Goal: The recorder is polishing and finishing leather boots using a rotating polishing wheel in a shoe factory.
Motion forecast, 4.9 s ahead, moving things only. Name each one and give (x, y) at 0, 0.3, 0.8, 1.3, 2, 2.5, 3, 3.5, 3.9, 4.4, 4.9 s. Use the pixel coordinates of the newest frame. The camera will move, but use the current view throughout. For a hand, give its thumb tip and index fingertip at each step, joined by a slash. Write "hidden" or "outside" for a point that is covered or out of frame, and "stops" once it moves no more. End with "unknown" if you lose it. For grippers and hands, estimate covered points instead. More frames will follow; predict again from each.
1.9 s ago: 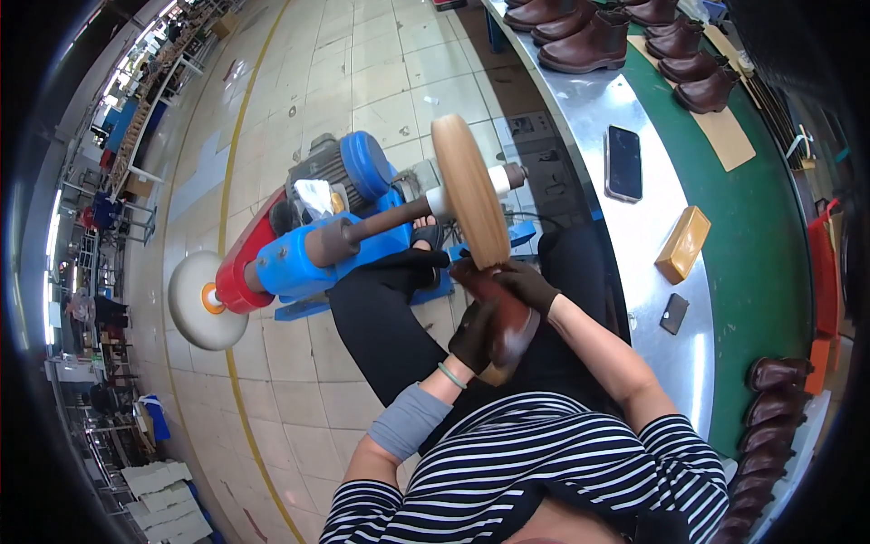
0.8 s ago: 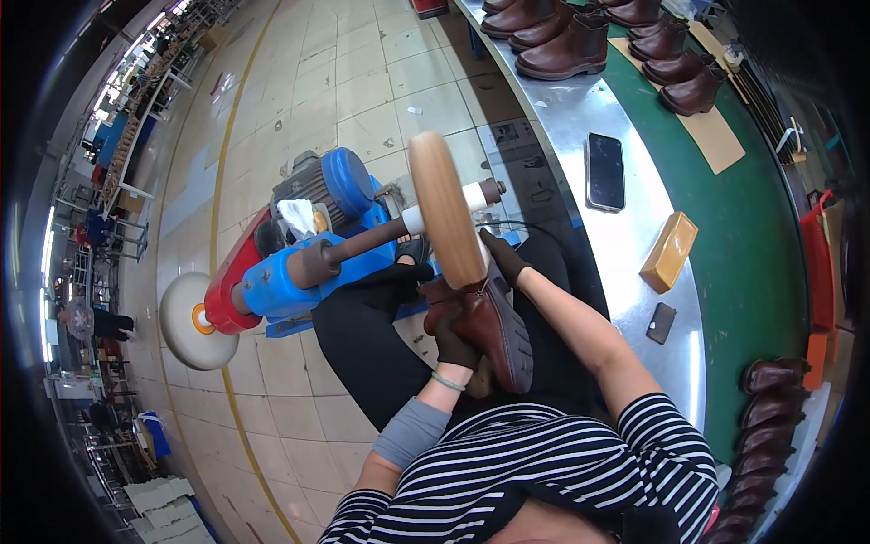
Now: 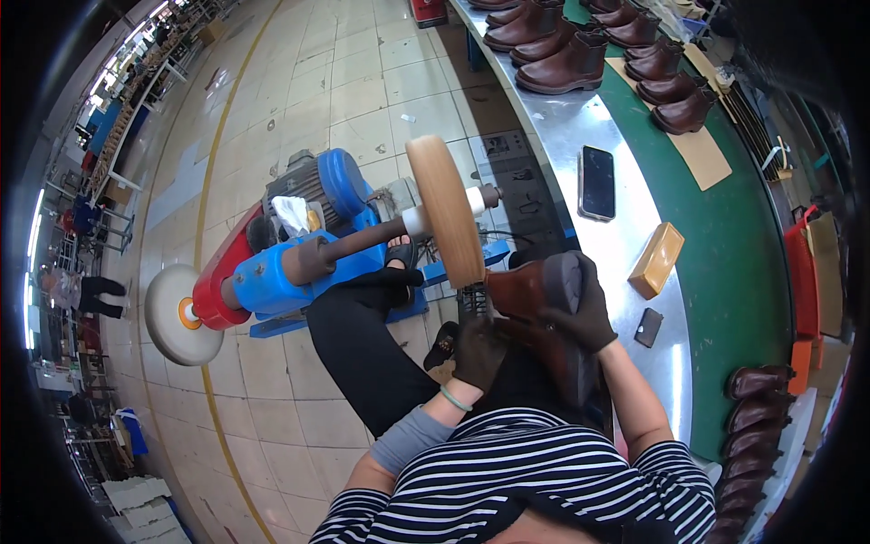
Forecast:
brown leather ankle boot: (546, 313) (500, 303) (518, 288) (526, 302) (523, 305) (610, 251) (770, 312) (758, 364) stops
yellow polishing wax block: (657, 260) (657, 260) (657, 260) (657, 260) (657, 260) (657, 260) (657, 260) (657, 260) (662, 251) (579, 268) (485, 282)
left hand: (487, 315)/(500, 303) (477, 273)/(495, 265) (441, 272)/(456, 264) (465, 277)/(480, 268) (482, 307)/(498, 282) (568, 255)/(571, 239) (494, 293)/(502, 283) (524, 324)/(532, 326) (538, 320)/(539, 318) (549, 330)/(536, 283) (496, 305)/(481, 282)
right hand: (542, 306)/(568, 253) (489, 315)/(502, 260) (454, 318)/(430, 302) (486, 336)/(465, 320) (547, 318)/(563, 232) (606, 351)/(590, 285) (755, 332)/(753, 305) (725, 326)/(725, 320) (646, 242)/(683, 236) (575, 259)/(590, 235) (465, 299)/(487, 271)

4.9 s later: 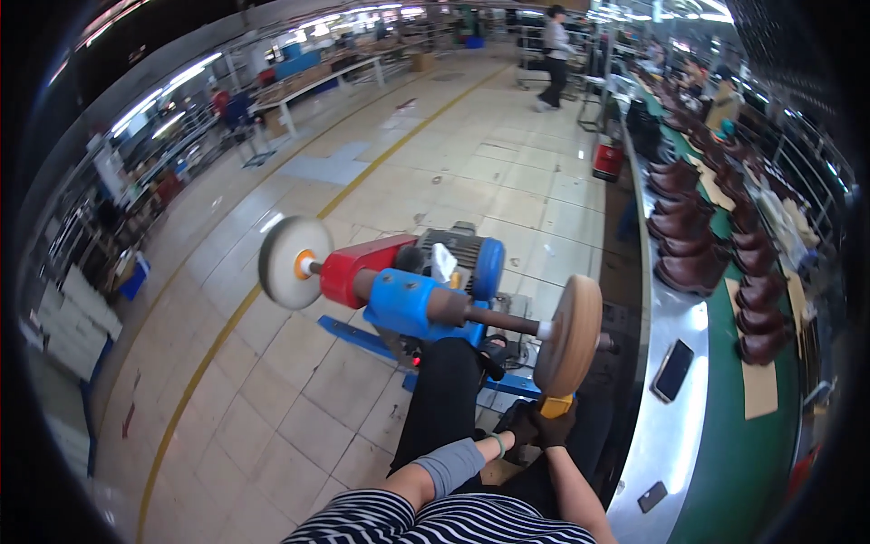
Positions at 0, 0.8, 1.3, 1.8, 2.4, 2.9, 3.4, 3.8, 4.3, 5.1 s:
yellow polishing wax block: (556, 403) (549, 400) (564, 407) (669, 453) stops
brown leather ankle boot: (764, 345) (764, 345) (764, 345) (764, 345) (764, 345) (772, 374) (658, 424) (545, 419) (553, 423) (564, 428)
left hand: (544, 429)/(544, 406) (537, 422)/(538, 397) (550, 425)/(551, 403) (555, 459)/(567, 440) (539, 456)/(547, 441) (551, 457)/(552, 445) (586, 416)/(589, 412) (537, 377)/(545, 381) (527, 371)/(550, 377) (541, 380)/(549, 376)
right hand: (535, 406)/(561, 396) (530, 397)/(556, 393) (542, 405)/(573, 399) (665, 436)/(681, 445) (746, 352)/(732, 355) (771, 389)/(769, 388) (691, 403)/(691, 400) (578, 371)/(558, 367) (587, 367)/(572, 360) (606, 373)/(583, 364)

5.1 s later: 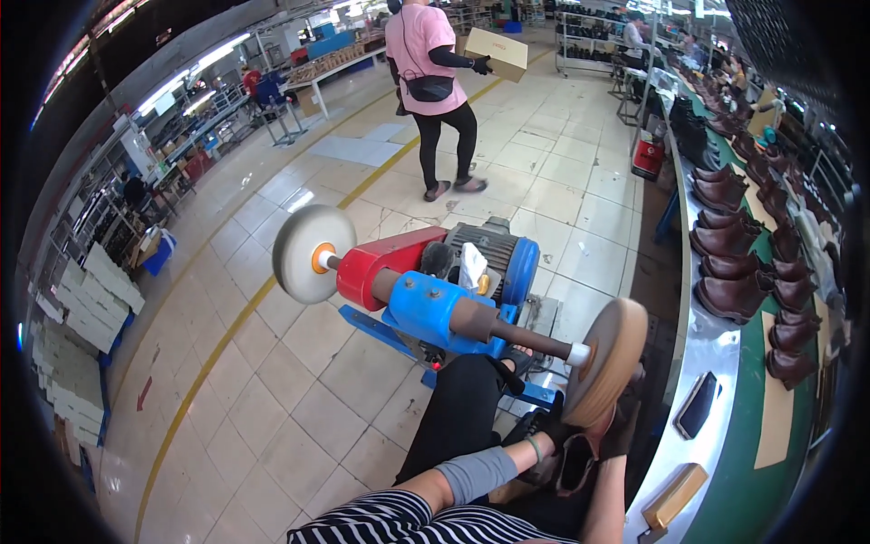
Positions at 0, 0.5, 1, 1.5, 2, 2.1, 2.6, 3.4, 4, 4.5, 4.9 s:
brown leather ankle boot: (580, 456) (573, 469) (597, 453) (601, 473) (603, 468) (580, 477) (564, 480) (580, 452) (551, 456) (555, 462) (586, 472)
left hand: (564, 401)/(573, 395) (572, 427)/(580, 426) (548, 396)/(574, 403) (562, 407)/(582, 414) (573, 425)/(593, 430) (570, 427)/(588, 432) (562, 419)/(577, 422) (574, 426)/(582, 436) (540, 436)/(551, 438) (538, 441)/(551, 445) (573, 445)/(582, 448)
right hand: (632, 401)/(610, 387) (595, 438)/(587, 422) (588, 473)/(583, 466) (586, 499)/(596, 480) (595, 519)/(621, 485) (576, 512)/(601, 467) (559, 519)/(574, 475) (595, 432)/(580, 425) (591, 418)/(579, 411) (600, 406)/(582, 397) (615, 436)/(616, 426)

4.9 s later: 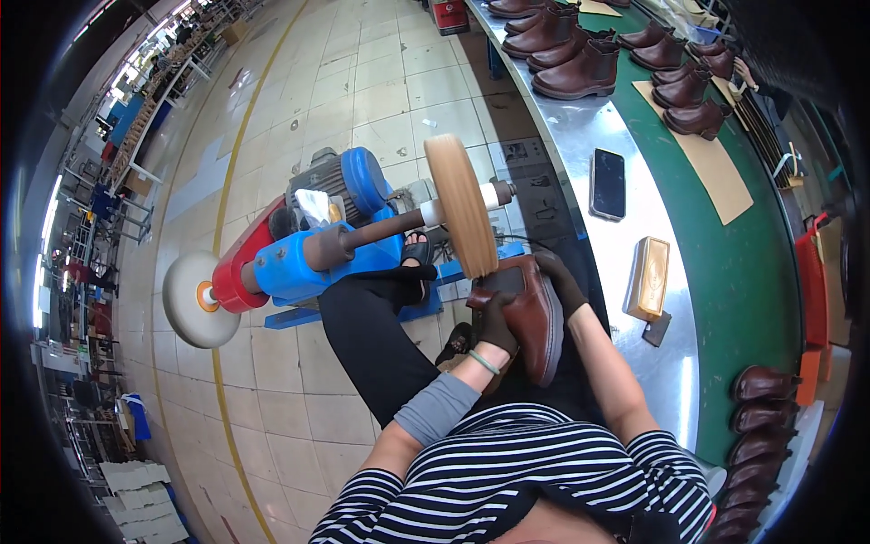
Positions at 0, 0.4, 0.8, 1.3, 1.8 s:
brown leather ankle boot: (526, 313) (539, 326) (545, 297) (526, 276) (539, 289)
left hand: (504, 294)/(518, 291) (486, 308)/(500, 300) (488, 260)/(501, 253) (464, 264)/(476, 259) (485, 296)/(495, 295)
right hand: (537, 262)/(534, 252) (530, 328)/(548, 270) (485, 302)/(480, 275) (461, 306)/(445, 298) (467, 325)/(450, 314)

